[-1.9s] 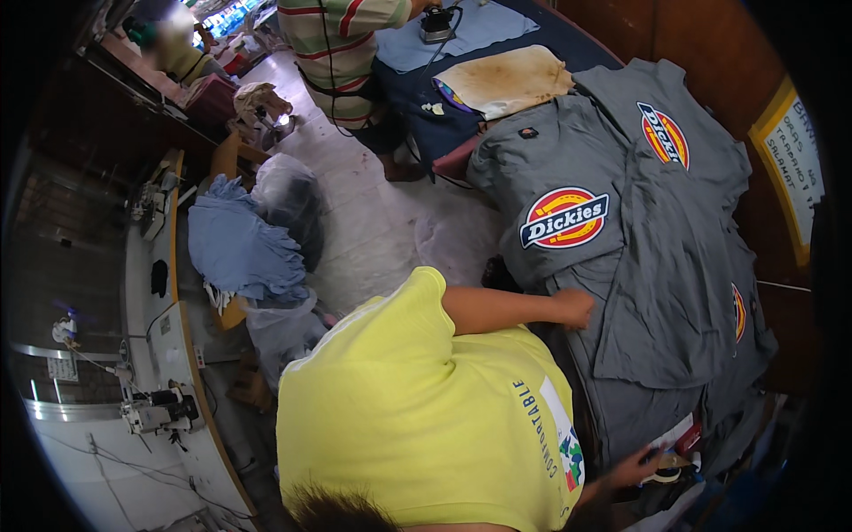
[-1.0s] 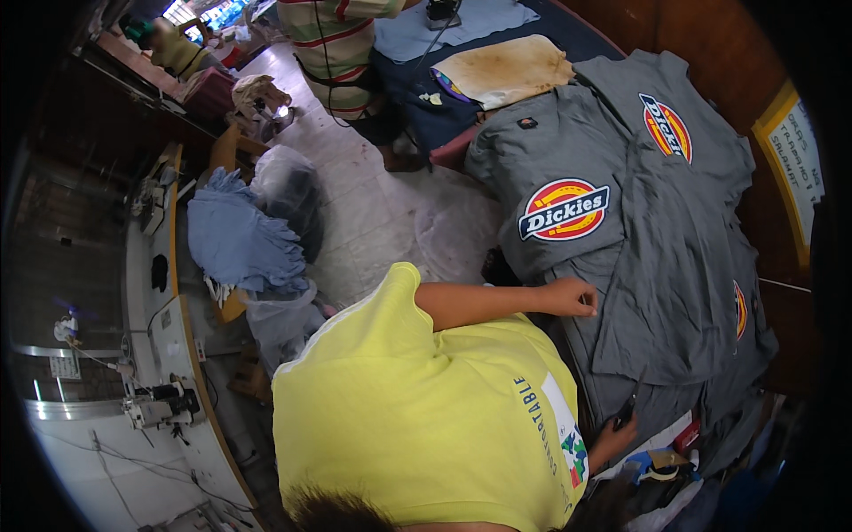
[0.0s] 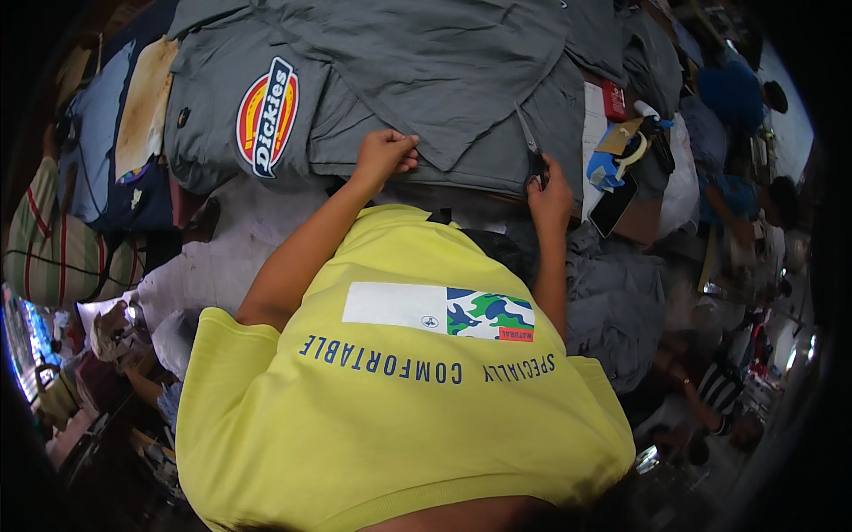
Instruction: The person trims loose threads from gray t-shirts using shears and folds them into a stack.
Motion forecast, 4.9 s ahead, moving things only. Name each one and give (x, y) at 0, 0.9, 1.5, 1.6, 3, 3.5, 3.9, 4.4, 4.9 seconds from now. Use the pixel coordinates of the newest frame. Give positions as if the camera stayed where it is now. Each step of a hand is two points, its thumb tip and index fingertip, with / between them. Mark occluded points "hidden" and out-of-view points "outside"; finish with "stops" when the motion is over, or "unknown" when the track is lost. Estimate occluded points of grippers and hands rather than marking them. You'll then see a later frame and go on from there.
black-handled shears: (534, 152) (482, 176) (480, 176) (480, 176) (472, 158) (472, 155) (476, 151) (461, 145) (468, 156)
left hand: (417, 136)/(413, 145) (442, 152)/(437, 138) (438, 147)/(433, 136) (437, 146)/(433, 135) (426, 130)/(422, 119) (428, 128)/(423, 119) (422, 124)/(419, 121) (428, 131)/(423, 120) (418, 123)/(417, 116)
right hand: (535, 181)/(547, 158) (477, 219)/(494, 178) (475, 215)/(491, 179) (475, 214)/(491, 178) (468, 193)/(483, 157) (469, 191)/(483, 161) (467, 190)/(487, 154) (463, 183)/(476, 149) (475, 187)/(481, 159)

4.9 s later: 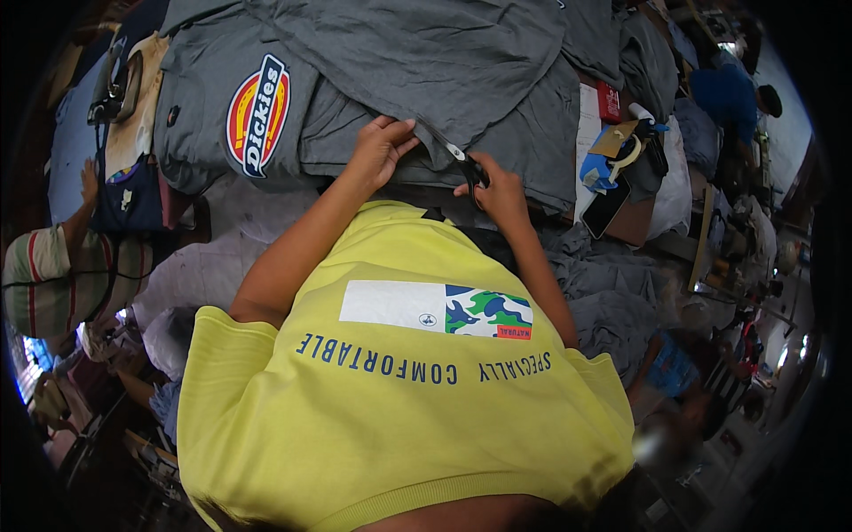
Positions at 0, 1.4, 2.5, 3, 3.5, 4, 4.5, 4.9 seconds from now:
black-handled shears: (461, 157) (447, 145) (439, 135) (427, 122) (419, 114) (417, 110) stops
gray t-shirt: (430, 56) (427, 50) (424, 45) (425, 41) (421, 38) (420, 35) (414, 30) (411, 28)
left hand: (410, 123)/(410, 116) (397, 119)/(395, 109) (393, 114)/(392, 104) (387, 107)/(384, 96) (387, 107)/(385, 94) (376, 97)/(375, 86) (366, 89)/(366, 78) (365, 87)/(365, 76)
right hand: (467, 188)/(473, 160) (460, 176)/(462, 146) (452, 164)/(452, 138) (430, 157)/(440, 124) (424, 147)/(435, 117) (418, 146)/(433, 114) (424, 143)/(431, 110) (415, 138)/(426, 110)

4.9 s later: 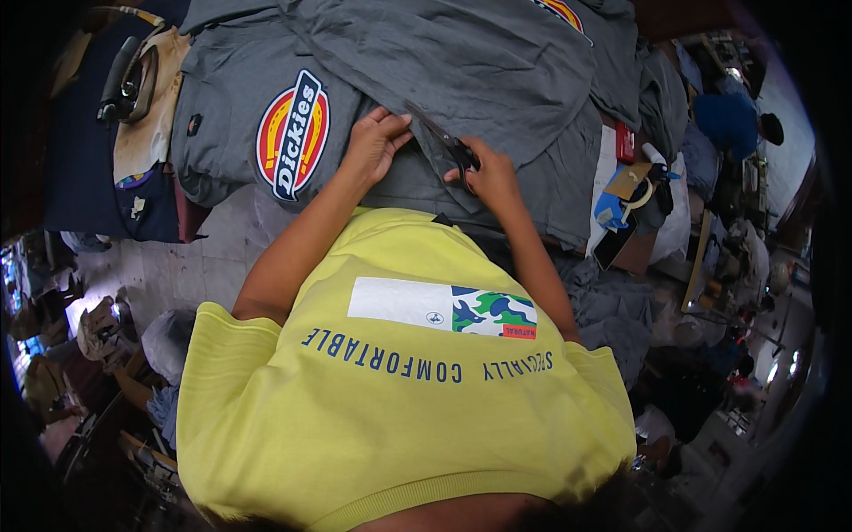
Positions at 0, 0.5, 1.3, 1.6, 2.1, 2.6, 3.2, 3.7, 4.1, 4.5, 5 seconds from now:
black-handled shears: (451, 142) (442, 132) (436, 125) (426, 115) (426, 114) (422, 115) (417, 109) (405, 96) (403, 92) (400, 91) (392, 82)
gray t-shirt: (457, 63) (455, 59) (451, 55) (448, 53) (446, 51) (447, 49) (445, 48) (440, 46) (436, 44) stops
left hand: (407, 119)/(406, 106) (402, 115)/(401, 102) (395, 109)/(393, 96) (395, 109)/(393, 95) (377, 93)/(377, 81) (373, 91)/(372, 79) (367, 84)/(368, 72) (363, 84)/(362, 71) (357, 76)/(355, 65) stops
right hand: (451, 174)/(462, 146) (441, 163)/(455, 131) (445, 159)/(452, 128) (440, 147)/(444, 117) (433, 149)/(442, 117) (424, 148)/(437, 119) (418, 139)/(430, 111) (415, 125)/(421, 98) (407, 124)/(420, 95) (403, 121)/(416, 95) (401, 110)/(408, 85)

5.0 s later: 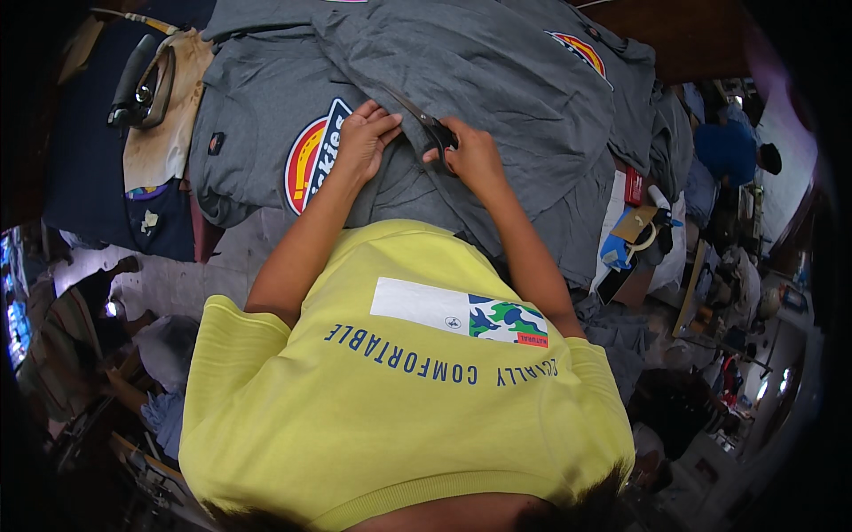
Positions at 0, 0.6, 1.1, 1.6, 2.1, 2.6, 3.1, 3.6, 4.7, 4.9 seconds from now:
black-handled shears: (429, 122) (417, 111) (420, 113) (408, 110) (464, 196) (464, 207) (562, 261) (604, 288) (593, 289) (613, 265)
gray t-shirt: (473, 85) (473, 81) (473, 81) (475, 93) (457, 91) (482, 94) (489, 119) (529, 120) (489, 129) (488, 123)
left hand: (396, 114)/(394, 99) (375, 96)/(373, 84) (365, 90)/(364, 77) (362, 94)/(360, 79) (341, 81)/(346, 76) (352, 75)/(363, 74) (342, 80)/(350, 78) outside (319, 80)/(319, 63) (323, 75)/(313, 64)
right hand: (435, 152)/(444, 126) (410, 152)/(435, 114) (414, 150)/(434, 117) (421, 136)/(427, 111) (471, 229)/(493, 202) (483, 242)/(485, 218) (563, 288)/(572, 275) (599, 302)/(617, 294) (578, 296)/(585, 290) (610, 255)/(617, 257)

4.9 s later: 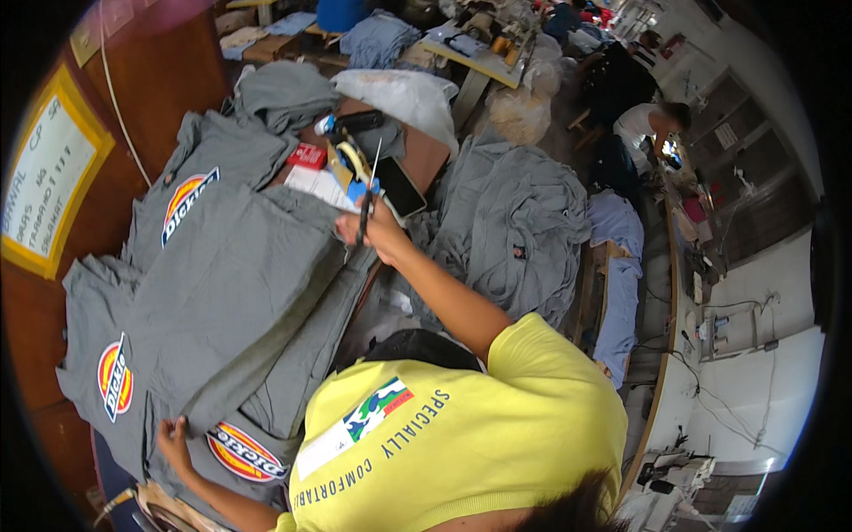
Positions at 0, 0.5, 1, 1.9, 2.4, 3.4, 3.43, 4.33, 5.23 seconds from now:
black-handled shears: (366, 206) (331, 240) (374, 204) (409, 189) (426, 182) stops
gray t-shirt: (240, 293) (231, 302) (234, 308) stops
left hand: (182, 422)/(173, 425) (280, 360)/(268, 340) (285, 356)/(271, 340) (249, 280)/(246, 270) (319, 304)/(305, 282) (229, 401)/(196, 401) (229, 402)/(196, 402) (205, 429)/(184, 438) (218, 453)/(209, 445)
right hand: (343, 221)/(355, 205) (321, 257)/(320, 234) (369, 221)/(367, 195) (423, 173)/(430, 160) (315, 278)/(296, 257) (320, 268)/(297, 239) (319, 267)/(297, 239) (318, 261)/(297, 239) (333, 230)/(329, 223)

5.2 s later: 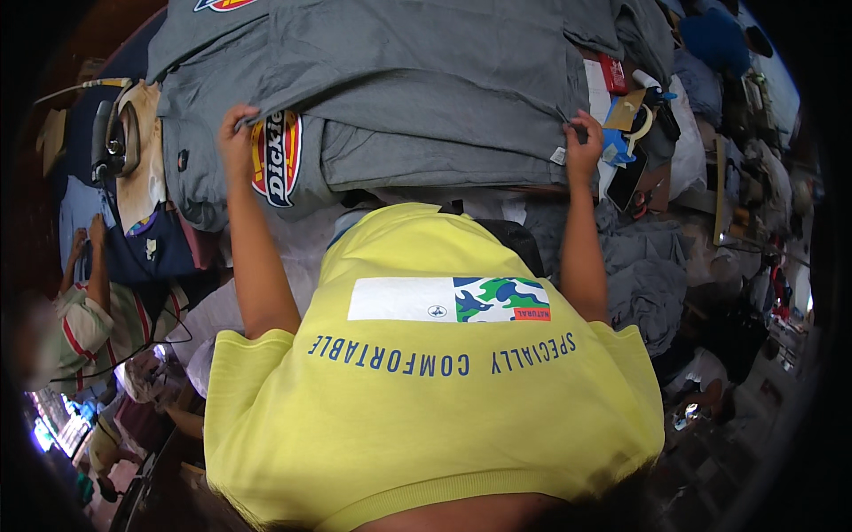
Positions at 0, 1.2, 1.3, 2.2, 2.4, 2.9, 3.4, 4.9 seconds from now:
gray t-shirt: (419, 60) (423, 111) (420, 109) (427, 116) (428, 108) (444, 103) (444, 104) (443, 165)
left hand: (249, 124)/(252, 110) (268, 186)/(262, 183) (265, 188)/(261, 184) (256, 187)/(250, 179) (267, 178)/(257, 174) (351, 181)/(350, 170) (343, 186)/(347, 173) (190, 166)/(201, 142)
right hand: (566, 129)/(572, 123) (583, 181)/(589, 171) (584, 181)/(590, 171) (576, 189)/(583, 185) (571, 191)/(580, 183) (584, 192)/(587, 179) (581, 198)/(582, 181) (674, 160)/(670, 154)

